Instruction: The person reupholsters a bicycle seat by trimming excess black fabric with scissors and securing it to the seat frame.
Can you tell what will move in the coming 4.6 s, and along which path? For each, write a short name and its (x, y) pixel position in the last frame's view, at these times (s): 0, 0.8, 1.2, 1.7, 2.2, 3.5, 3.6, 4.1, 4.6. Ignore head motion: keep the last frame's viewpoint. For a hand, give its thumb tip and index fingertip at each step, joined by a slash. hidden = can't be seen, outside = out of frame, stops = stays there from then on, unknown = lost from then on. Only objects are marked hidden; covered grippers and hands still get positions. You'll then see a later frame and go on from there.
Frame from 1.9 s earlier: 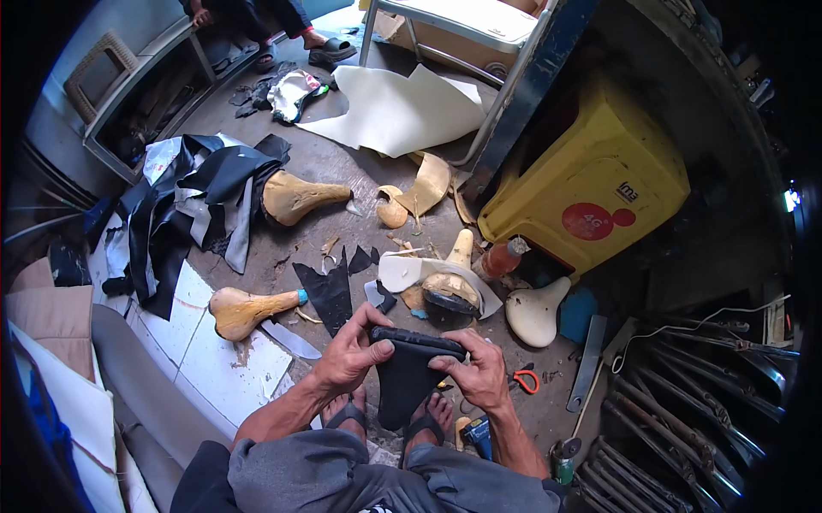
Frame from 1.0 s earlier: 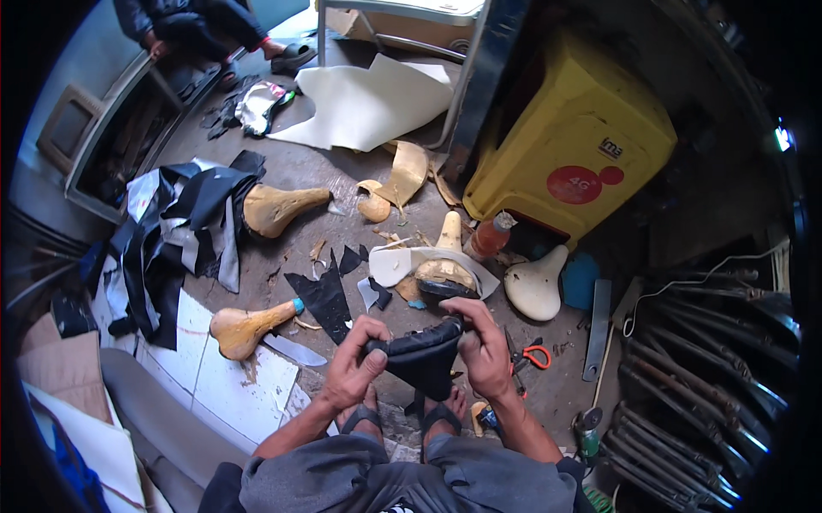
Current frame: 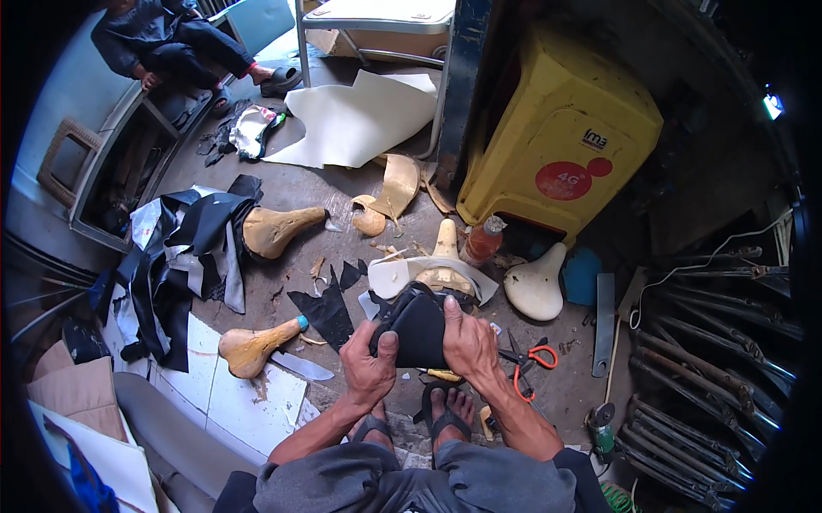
black bicycle saddle: (403, 305) (385, 299) (406, 334) (426, 324) (409, 319) (350, 335) (360, 334) (373, 320) (384, 323)
black foam saddle pad: (421, 333) (397, 334) (397, 337) (405, 312) (388, 327) (341, 357) (352, 355) (368, 348) (372, 348)
left hand: (392, 334)/(380, 342) (344, 309)/(352, 330) (340, 309)/(367, 310) (373, 321)/(388, 312) (319, 293)/(350, 278) (261, 310)/(295, 294) (288, 314)/(312, 280) (346, 322)/(364, 291) (350, 315)/(360, 292)
right hand: (449, 299)/(446, 316) (461, 302)/(447, 323) (476, 295)/(442, 298) (411, 321)/(427, 291) (393, 367)/(415, 297) (366, 406)/(372, 357) (371, 395)/(381, 352) (389, 371)/(396, 336) (398, 351)/(399, 326)

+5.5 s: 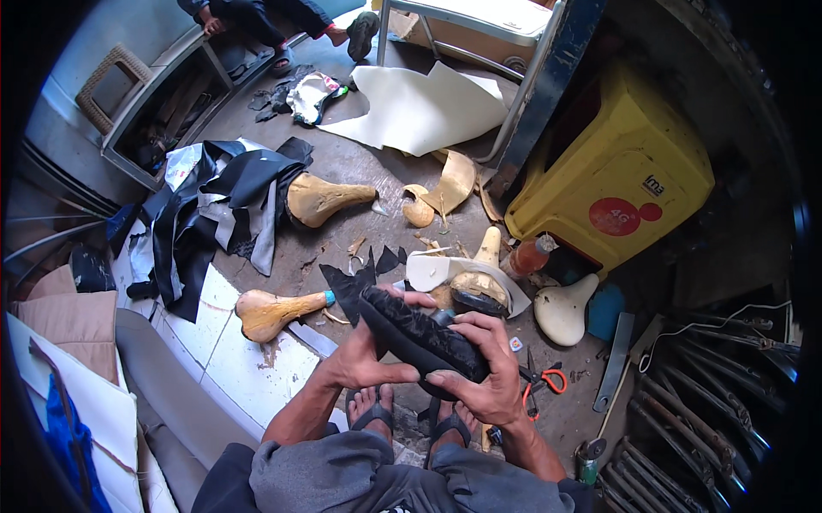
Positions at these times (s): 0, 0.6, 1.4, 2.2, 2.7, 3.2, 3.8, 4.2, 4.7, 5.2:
black bicycle saddle: (426, 331) (425, 333) (418, 332) (425, 342) (431, 356) (433, 361) (433, 367) (435, 380) (432, 382) (446, 326)
black foam saddle pad: (408, 349) (413, 352) (414, 356) (423, 374) (431, 386) (433, 394) (431, 400) (440, 405) (429, 364) (422, 334)
left hand: (416, 382)/(405, 287) (433, 384)/(404, 309) (444, 381)/(403, 322) (441, 383)/(384, 347) (428, 377)/(388, 361) (439, 390)/(392, 369) (436, 401)/(394, 372) (430, 411)/(400, 386) (432, 410)/(405, 378) (448, 342)/(410, 308)
right hand: (433, 378)/(452, 329) (433, 369)/(455, 325) (428, 365)/(453, 330) (456, 363)/(464, 345) (451, 381)/(450, 362) (458, 384)/(457, 368) (458, 396)/(454, 376) (465, 389)/(480, 357) (455, 390)/(467, 342) (435, 363)/(464, 327)

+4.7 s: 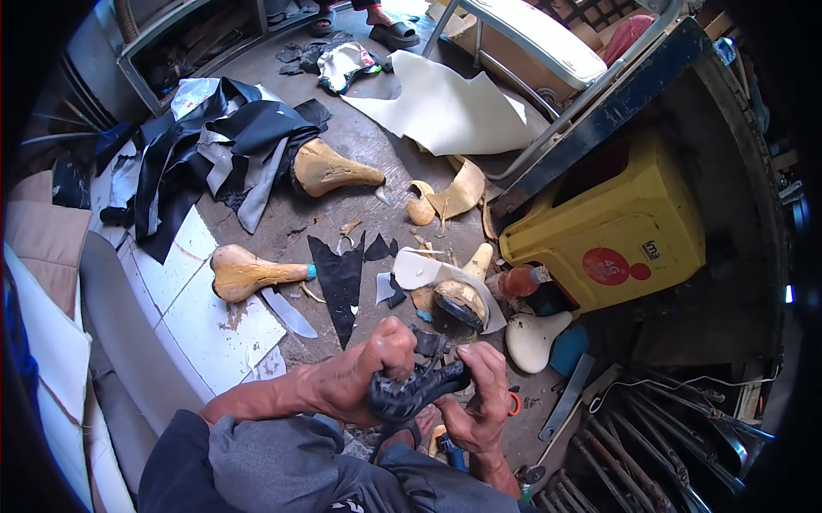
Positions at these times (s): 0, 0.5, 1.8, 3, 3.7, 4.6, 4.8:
black bicycle saddle: (421, 383) (434, 329) (415, 327) (407, 314) (390, 325) (412, 291) (404, 307)
black foam saddle pad: (426, 371) (418, 340) (369, 394) (250, 294) (311, 288) (395, 329) (410, 338)
left hand: (415, 411)/(406, 376) (434, 346)/(401, 303) (385, 310)/(366, 314) (353, 356)/(346, 351) (321, 320)/(329, 329) (390, 359)/(387, 304) (387, 366)/(385, 312)
right hand: (436, 394)/(462, 351) (414, 363)/(450, 334) (395, 361)/(439, 334) (391, 365)/(425, 330) (385, 368)/(424, 336) (400, 368)/(432, 318) (398, 367)/(432, 319)

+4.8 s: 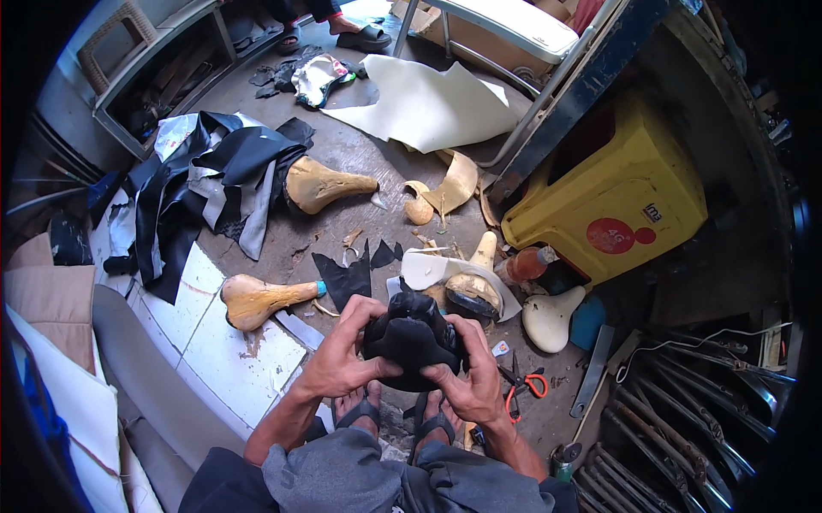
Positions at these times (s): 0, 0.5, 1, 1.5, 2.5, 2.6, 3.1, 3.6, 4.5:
black bicycle saddle: (414, 309) (420, 313) (394, 397) (414, 301) (413, 333) (405, 325) (399, 330) (397, 330) (390, 312)
black foam saddle pad: (411, 351) (437, 366) (439, 349) (441, 321) (445, 364) (458, 347) (426, 413) (428, 403) (428, 403)
left hand: (407, 369)/(396, 317) (404, 358)/(384, 326) (377, 401)/(377, 368) (414, 355)/(397, 333) (391, 323)/(393, 330) (381, 318)/(388, 330) (364, 310)/(389, 313) (394, 338)/(388, 318) (373, 315)/(377, 303)
right hand: (417, 369)/(443, 316) (421, 362)/(449, 321) (414, 416)/(425, 364) (408, 380)/(457, 319) (448, 367)/(480, 309) (458, 353)/(482, 313) (429, 394)/(445, 375) (476, 371)/(481, 358) (528, 395)/(527, 377)

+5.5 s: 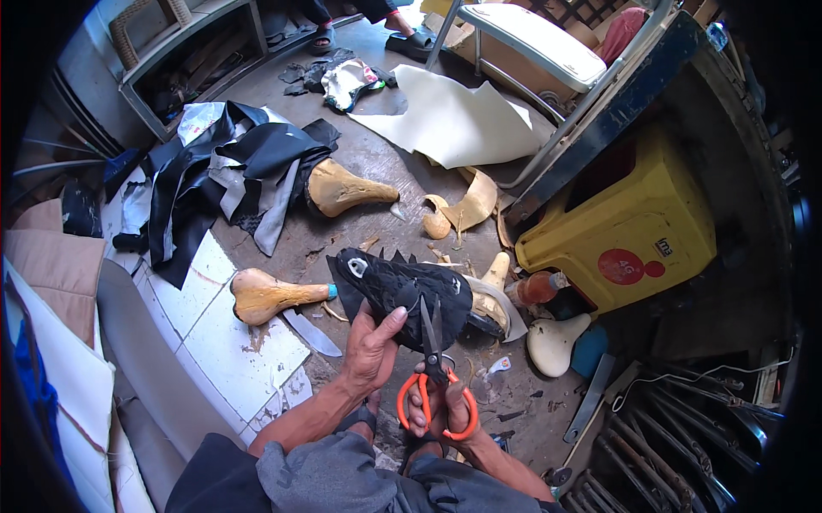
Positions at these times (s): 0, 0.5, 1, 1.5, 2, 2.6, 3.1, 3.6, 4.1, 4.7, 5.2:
black bicycle saddle: (408, 295) (404, 293) (403, 294) (401, 290) (408, 298) (411, 301) (418, 312) (414, 318) (405, 324) (414, 335) (415, 341)
orange-handled scissors: (435, 376) (430, 381) (430, 389) (430, 397) (448, 391) (446, 396) (441, 394) (443, 407) (455, 414) (475, 409) (476, 406)
left hand: (402, 312)/(398, 285) (397, 310)/(396, 282) (396, 307)/(396, 280) (396, 307)/(394, 279) (405, 321)/(403, 290) (396, 319)/(402, 288) (403, 334)/(408, 296) (392, 334)/(405, 295) (380, 324)/(407, 293) (416, 352)/(425, 302) (411, 356)/(426, 308)
right hand: (465, 383)/(414, 368) (469, 385)/(413, 378) (470, 387)/(412, 381) (470, 380)/(410, 375) (476, 374)/(416, 369) (482, 379)/(421, 372) (483, 377)/(421, 370) (480, 388)/(416, 383) (501, 392)/(435, 403) (512, 390)/(460, 388) (511, 389)/(455, 378)

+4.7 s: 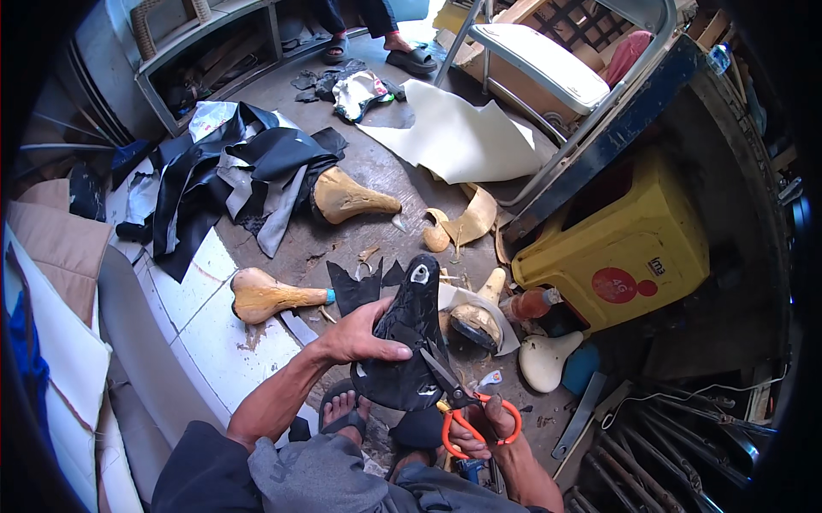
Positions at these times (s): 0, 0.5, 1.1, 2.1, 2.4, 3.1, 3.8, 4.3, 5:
black bicycle saddle: (407, 341) (407, 347) (411, 354) (412, 344) (414, 345) (414, 339) (420, 345) (404, 314) (400, 320)
orange-handled scissors: (462, 400) (458, 401) (459, 398) (475, 369) (478, 370) (484, 371) (474, 369) (469, 409) (461, 406)
left hand: (409, 356)/(419, 311) (404, 360)/(420, 316) (404, 361)/(419, 335) (415, 347)/(418, 321) (418, 345)/(422, 324) (419, 342)/(423, 322) (426, 349)/(429, 327) (412, 322)/(405, 286) (403, 327)/(401, 289)
right hand: (500, 399)/(450, 395) (499, 398)/(445, 386) (443, 417)/(464, 386) (474, 391)/(478, 356) (478, 390)/(481, 357) (479, 395)/(489, 361) (475, 389)/(478, 354) (476, 418)/(456, 412) (476, 409)/(446, 409)

